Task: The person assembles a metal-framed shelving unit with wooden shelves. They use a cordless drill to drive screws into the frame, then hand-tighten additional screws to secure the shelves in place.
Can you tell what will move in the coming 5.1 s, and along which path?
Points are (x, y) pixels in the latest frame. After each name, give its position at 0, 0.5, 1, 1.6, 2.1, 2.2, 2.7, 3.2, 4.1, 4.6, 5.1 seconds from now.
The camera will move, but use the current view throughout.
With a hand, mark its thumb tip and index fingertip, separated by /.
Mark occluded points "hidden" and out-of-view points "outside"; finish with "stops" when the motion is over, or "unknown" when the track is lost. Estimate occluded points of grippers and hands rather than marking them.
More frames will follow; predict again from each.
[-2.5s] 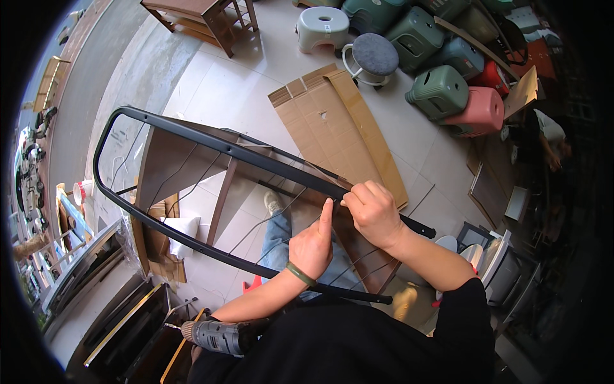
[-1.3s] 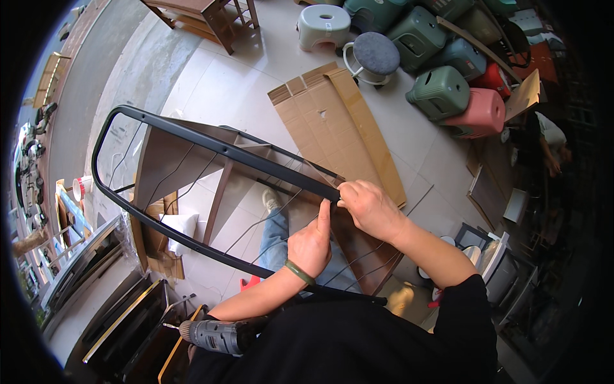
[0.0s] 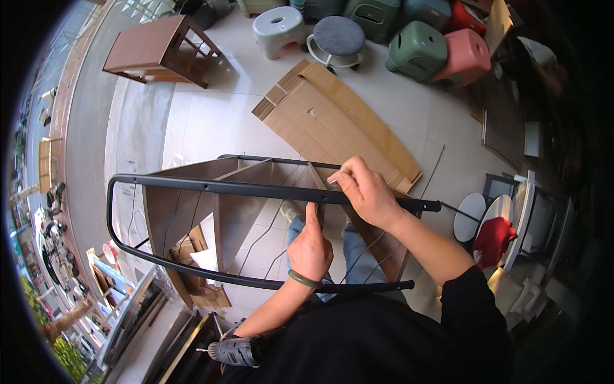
grey cordless drill: (236, 351) (234, 351) (233, 351) (234, 351) (234, 349) (233, 349) (234, 349) (235, 350) (238, 349) (232, 348) (227, 375)
silver screw: (333, 180) (326, 186) (321, 186) (328, 190) (325, 192) (325, 193) (323, 200) hidden hidden hidden (327, 197)
left hand: (320, 235)/(308, 201) (315, 236)/(306, 202) (322, 229)/(306, 203) (320, 229)/(304, 202) (318, 232)/(306, 203) (318, 232)/(306, 203) (317, 232)/(306, 203) (319, 232)/(308, 202) (320, 233)/(309, 201) (326, 233)/(312, 206) (295, 249)/(333, 240)
right hand: (338, 178)/(343, 178) (328, 177)/(336, 180) (324, 178)/(332, 178) (332, 185)/(340, 183) (329, 184)/(336, 182) (328, 184)/(335, 182) (328, 201)/(334, 197) (331, 204)/(333, 200) (327, 201)/(335, 196) (329, 198)/(335, 197) (323, 276)/(324, 265)

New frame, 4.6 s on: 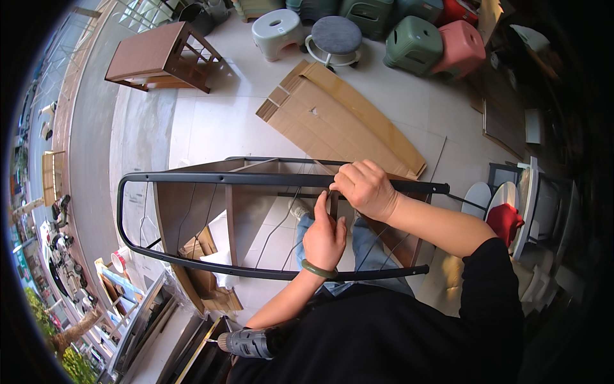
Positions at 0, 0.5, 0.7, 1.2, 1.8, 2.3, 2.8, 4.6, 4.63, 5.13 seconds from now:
grey cordless drill: (248, 343) (244, 371) outside outside outside (277, 375) (281, 382) (301, 367) stops
handful of screws: hidden (333, 252) (334, 275) (342, 294) hidden hidden hidden hidden hidden hidden
silver screw: hidden hidden hidden (341, 301) (343, 283) (328, 281) hidden hidden hidden (326, 282)
left hand: (338, 221)/(323, 195) (309, 234)/(346, 224) (314, 261)/(339, 255) (332, 278)/(346, 282) (326, 279)/(320, 267) (331, 273)/(325, 258) (324, 280)/(311, 268) (335, 257)/(333, 272) stops
right hand: (339, 185)/(345, 183) (338, 260)/(339, 249) (342, 279)/(342, 272) (344, 291)/(354, 290) (348, 278)/(345, 271) (338, 276)/(335, 273) (337, 273)/(340, 273) stops

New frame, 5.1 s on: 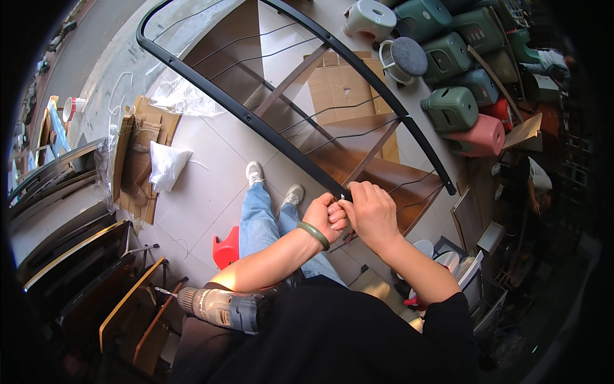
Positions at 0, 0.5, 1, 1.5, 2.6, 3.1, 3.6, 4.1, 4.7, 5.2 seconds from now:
metal-framed wooden shelving unit: (312, 115) (317, 112) (308, 101) (319, 107) (297, 94) (297, 94) (297, 95) (299, 95) (301, 96) (303, 98)
grey cordless drill: (223, 308) (218, 308) (194, 308) (104, 269) (110, 269) (118, 243) (122, 242) stops
handful of screws: hidden hidden (316, 208) (261, 177) (250, 166) hidden hidden hidden hidden hidden
silver screw: hidden hidden hidden hidden (264, 154) (265, 147) (264, 141) (263, 140) hidden hidden
left hand: (334, 193)/(329, 203) (333, 194)/(329, 203) (317, 181)/(320, 197) (264, 148)/(268, 164) (245, 135)/(260, 148) (257, 134)/(253, 143) (262, 138)/(262, 140) (261, 140)/(261, 140) (262, 139)/(257, 141) (260, 137)/(260, 137)
right hand: (347, 201)/(356, 201) (345, 206)/(350, 204) (341, 197)/(349, 201) (341, 191)/(346, 200) (258, 148)/(265, 145) (263, 141)/(266, 134) (261, 137)/(265, 129) (259, 132)/(261, 127) (258, 133)/(265, 136) (254, 126)/(268, 133)

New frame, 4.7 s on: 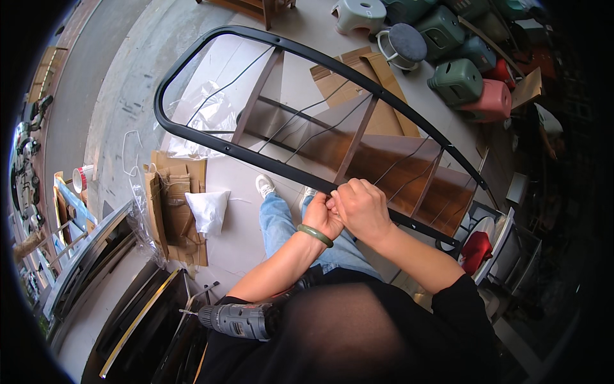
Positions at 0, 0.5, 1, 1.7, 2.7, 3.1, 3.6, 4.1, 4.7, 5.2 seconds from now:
metal-framed wooden shelving unit: (349, 137) (350, 138) (350, 137) (349, 137) (351, 137) (350, 138) (361, 149) stops
grey cordless drill: (238, 320) (238, 320) (238, 318) (238, 317) (238, 317) (237, 318) (231, 327) (229, 340) (160, 195) (164, 176)
silver screw: hidden hidden hidden hidden hidden hidden hidden hidden (398, 114) (385, 102)
left hand: (330, 190)/(329, 196) (327, 187)/(330, 191) (324, 187)/(327, 193) (327, 190)/(329, 192) (325, 192)/(328, 194) (324, 191)/(328, 193) (317, 191)/(323, 199) (349, 141)/(377, 146) (354, 99)/(362, 109) (354, 110)/(350, 105)
right hand: (337, 196)/(345, 197) (330, 189)/(344, 192) (336, 198)/(343, 191) (339, 200)/(344, 198) (337, 197)/(346, 197) (337, 198)/(344, 199) (346, 190)/(359, 193) (369, 178)/(375, 168) (391, 124)/(391, 115) (382, 108)/(378, 107)

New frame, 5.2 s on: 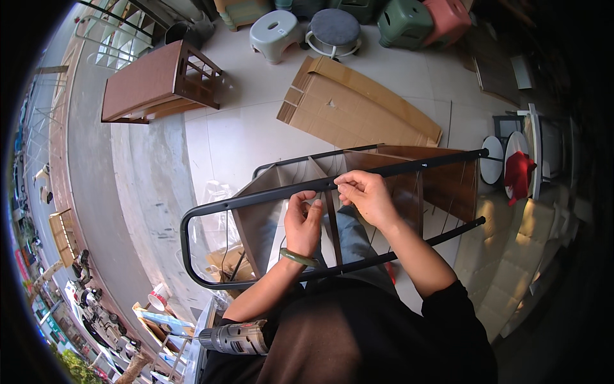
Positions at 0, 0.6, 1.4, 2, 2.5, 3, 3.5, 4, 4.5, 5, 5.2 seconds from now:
metal-framed wooden shelving unit: (350, 211) (350, 211) (351, 213) (349, 214) (339, 213) (339, 213) (334, 220) (333, 218) stops
grey cordless drill: (236, 338) (236, 337) (235, 338) (228, 342) (246, 359) (198, 338) (172, 319) (182, 322) stops
handful of screws: hidden hidden hidden (295, 222) (288, 233) (258, 230) hidden hidden hidden hidden hidden
left hand: (319, 201)/(314, 195) (313, 204)/(309, 198) (281, 199)/(300, 197) (269, 206)/(298, 198) (252, 225)/(284, 197) (232, 213)/(263, 197) (253, 225)/(223, 196) (259, 228)/(227, 195) stops
right hand: (338, 185)/(336, 184) (334, 183)/(332, 181) (335, 184)/(335, 180) (333, 178)/(340, 182) (297, 239)/(300, 230) (266, 231)/(261, 225) (249, 208)/(253, 203) (249, 214)/(251, 208) (242, 212)/(247, 207) (240, 206)/(245, 202) (240, 208)/(245, 205)

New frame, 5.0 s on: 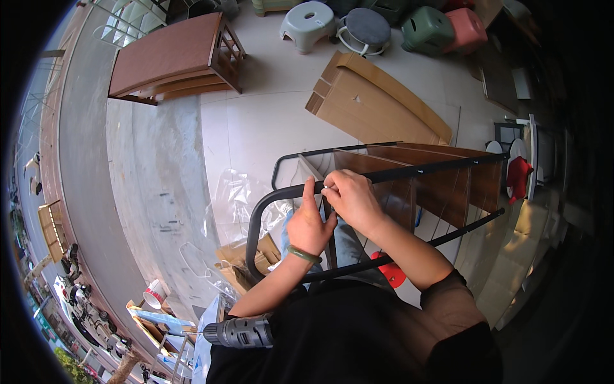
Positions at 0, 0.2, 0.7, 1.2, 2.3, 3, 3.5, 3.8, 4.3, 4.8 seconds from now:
left hand: (332, 214)/(305, 177) (334, 213)/(305, 176) (335, 214)/(307, 176) (334, 216)/(308, 176) (333, 214)/(308, 175) (334, 216)/(309, 177) (333, 216)/(308, 176) (333, 216)/(309, 176) (329, 197)/(320, 180) (328, 201)/(321, 182)

